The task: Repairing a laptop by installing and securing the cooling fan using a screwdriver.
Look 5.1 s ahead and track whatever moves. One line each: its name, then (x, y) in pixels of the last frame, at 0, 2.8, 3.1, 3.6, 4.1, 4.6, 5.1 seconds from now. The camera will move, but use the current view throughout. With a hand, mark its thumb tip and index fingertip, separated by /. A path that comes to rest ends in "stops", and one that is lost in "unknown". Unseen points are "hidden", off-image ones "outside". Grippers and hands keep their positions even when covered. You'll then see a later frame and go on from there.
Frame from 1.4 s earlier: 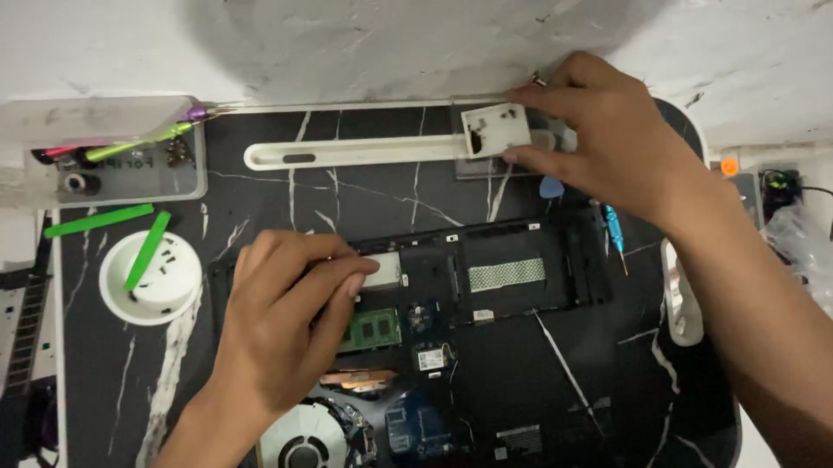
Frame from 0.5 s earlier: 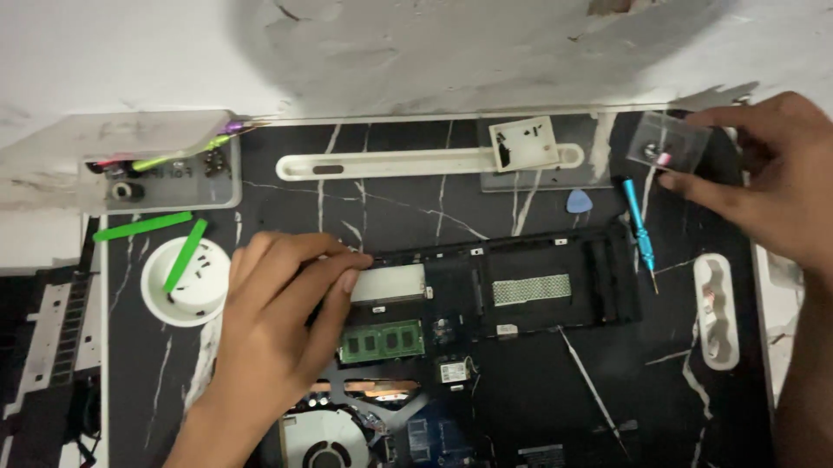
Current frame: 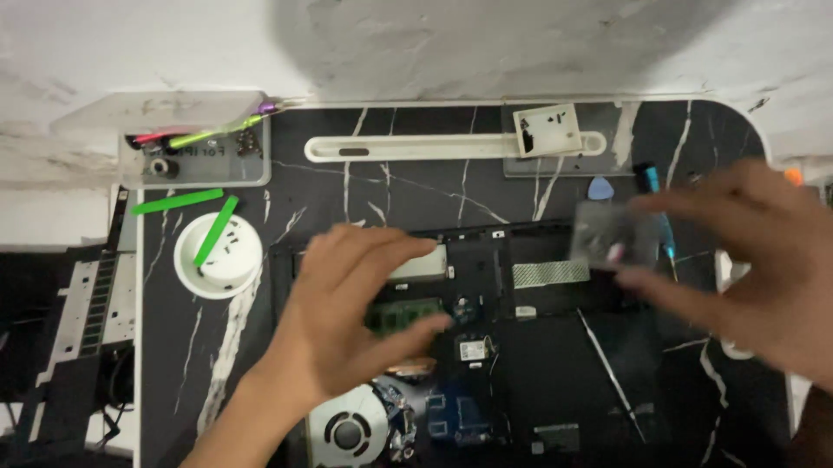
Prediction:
clear plastic screw box: (614, 238) (574, 405) (530, 402) (553, 354) (578, 345) stops
dark precision screwdriver: hidden (746, 355) (671, 359) (641, 324) (650, 325) (660, 362) (679, 352)
small round metal magnet: (597, 247) hidden hidden (458, 417) (469, 372) (588, 391) (614, 393)
left hand: (452, 324)/(430, 246) (468, 434)/(460, 393) (456, 406)/(453, 392) (460, 398)/(465, 391) (458, 348)/(475, 357) (582, 372)/(585, 374) (608, 374)/(610, 375)
right hand: (633, 285)/(646, 195) (642, 355)/(632, 391) (583, 460)/(587, 354) (594, 406)/(587, 317) (602, 397)/(608, 314) (572, 414)/(596, 370) (611, 402)/(621, 379)

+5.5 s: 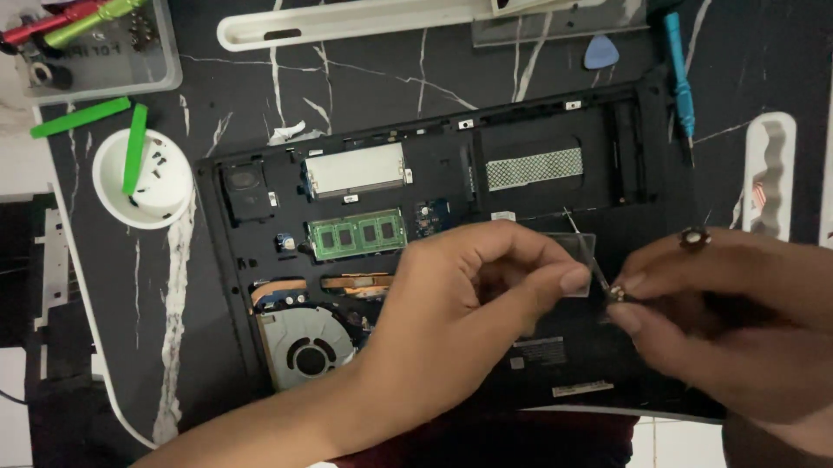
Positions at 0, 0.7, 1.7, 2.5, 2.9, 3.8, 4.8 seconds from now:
dark precision screwdriver: (694, 239) (743, 204) (684, 244) (726, 264) (722, 255) (708, 282) (667, 305)
small round metal magnet: (617, 294) (659, 259) (594, 297) (608, 320) (599, 319) (606, 328) (435, 232)
left hand: (576, 272)/(578, 282) (530, 250)/(567, 242) (573, 299)/(578, 287) (590, 330)/(599, 298) (584, 327)/(600, 292) (572, 320)/(583, 330) (418, 236)/(423, 232)
right hand: (615, 316)/(635, 290) (657, 282)/(675, 256) (606, 319)/(601, 275) (623, 363)/(636, 306) (626, 345)/(639, 300) (623, 374)/(628, 327) (652, 345)/(611, 311)

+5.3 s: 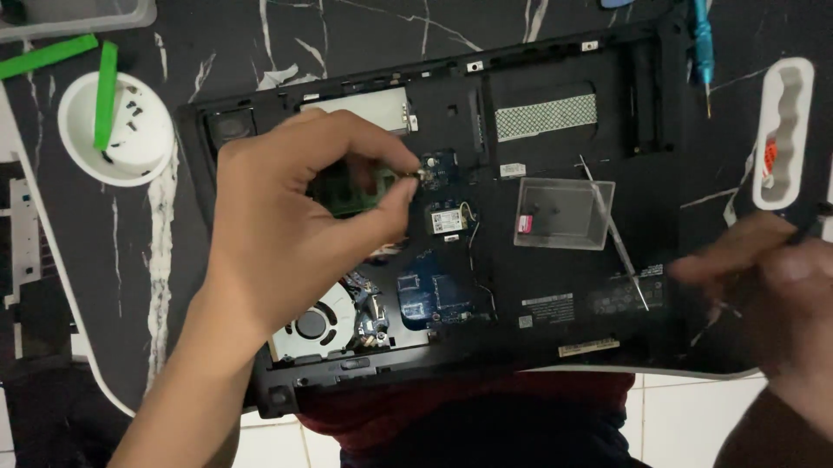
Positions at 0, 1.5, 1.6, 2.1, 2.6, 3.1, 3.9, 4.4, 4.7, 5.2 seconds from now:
dark precision screwdriver: (768, 254) (704, 262) (704, 261) (701, 253) (696, 257) (705, 263) (651, 358) (589, 399) (580, 396) (485, 364)
small round metal magnet: (423, 172) (574, 122) (564, 124) (549, 130) stops
left hand: (408, 183)/(412, 176) (570, 113)/(585, 102) (557, 114)/(584, 94) (473, 227)/(480, 214) (544, 321)/(523, 321) (557, 326)/(544, 308) (477, 417)/(466, 408) (416, 422)/(398, 420) (394, 423)/(369, 427) (358, 386)/(340, 384)
right hand: (785, 257)/(697, 272) (715, 238)/(777, 225) (712, 233)/(769, 225) (708, 229)/(769, 224) (706, 234)/(770, 236) (716, 236)/(779, 241) (709, 349)/(618, 346) (576, 391)/(547, 361) (572, 389)/(543, 372) (437, 363)/(456, 385)

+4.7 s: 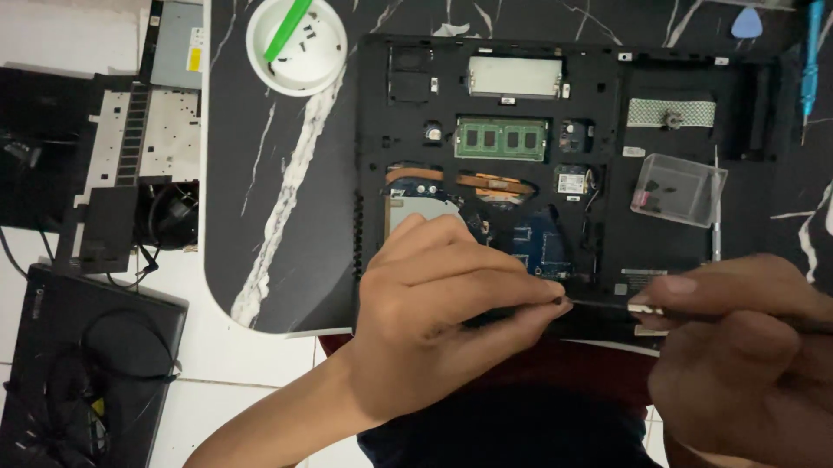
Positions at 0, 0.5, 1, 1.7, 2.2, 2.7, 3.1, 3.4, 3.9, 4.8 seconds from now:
dark precision screwdriver: (709, 316) (634, 274) (573, 218) (573, 213) (547, 215) (536, 221) (535, 225) (523, 229) (518, 231) (503, 232)
left hand: (563, 299)/(554, 291) (518, 275)/(508, 266) (488, 256)/(473, 246) (447, 252)/(433, 222) (439, 247)/(434, 222) stops
right hand: (713, 301)/(660, 305) (584, 271)/(591, 297) (535, 229)/(571, 211) (552, 242)/(531, 213) (524, 224)/(589, 200) (510, 229)/(565, 194) (505, 229)/(555, 234) (507, 247)/(537, 206) (509, 235)/(503, 221) (501, 245)/(498, 236)

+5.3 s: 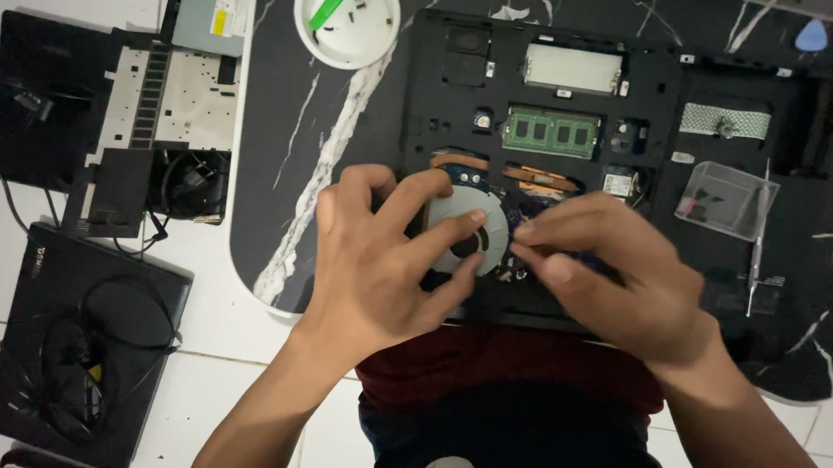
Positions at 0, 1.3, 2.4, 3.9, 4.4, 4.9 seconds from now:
dark precision screwdriver: (536, 255) outside (811, 333) (480, 133) (472, 158) (468, 172)
left hand: (476, 246)/(476, 217) (558, 230)/(549, 213) outside (406, 186)/(449, 166) (409, 198)/(445, 168) (406, 193)/(443, 162)
right hand: (550, 262)/(529, 238) outside outside (457, 157)/(510, 95) (460, 182)/(491, 143) (482, 195)/(491, 158)

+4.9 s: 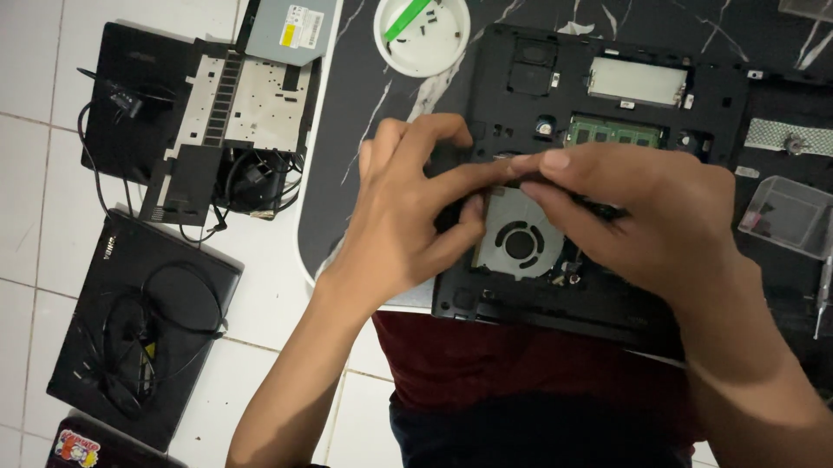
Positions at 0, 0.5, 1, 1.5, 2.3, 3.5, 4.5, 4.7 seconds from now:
dark precision screwdriver: (531, 175) (545, 177) (550, 174) (522, 183) (542, 173) (534, 177) (550, 179) (530, 186)
left hand: (472, 191)/(512, 163) (501, 227)/(469, 157) (499, 227)/(466, 157) stops
right hand: (541, 198)/(556, 162) (542, 207)/(555, 158) (532, 197)/(558, 158) (515, 206)/(528, 174) (530, 193)/(551, 166) (547, 215)/(549, 151) (523, 188)/(546, 180) (526, 210)/(535, 174)

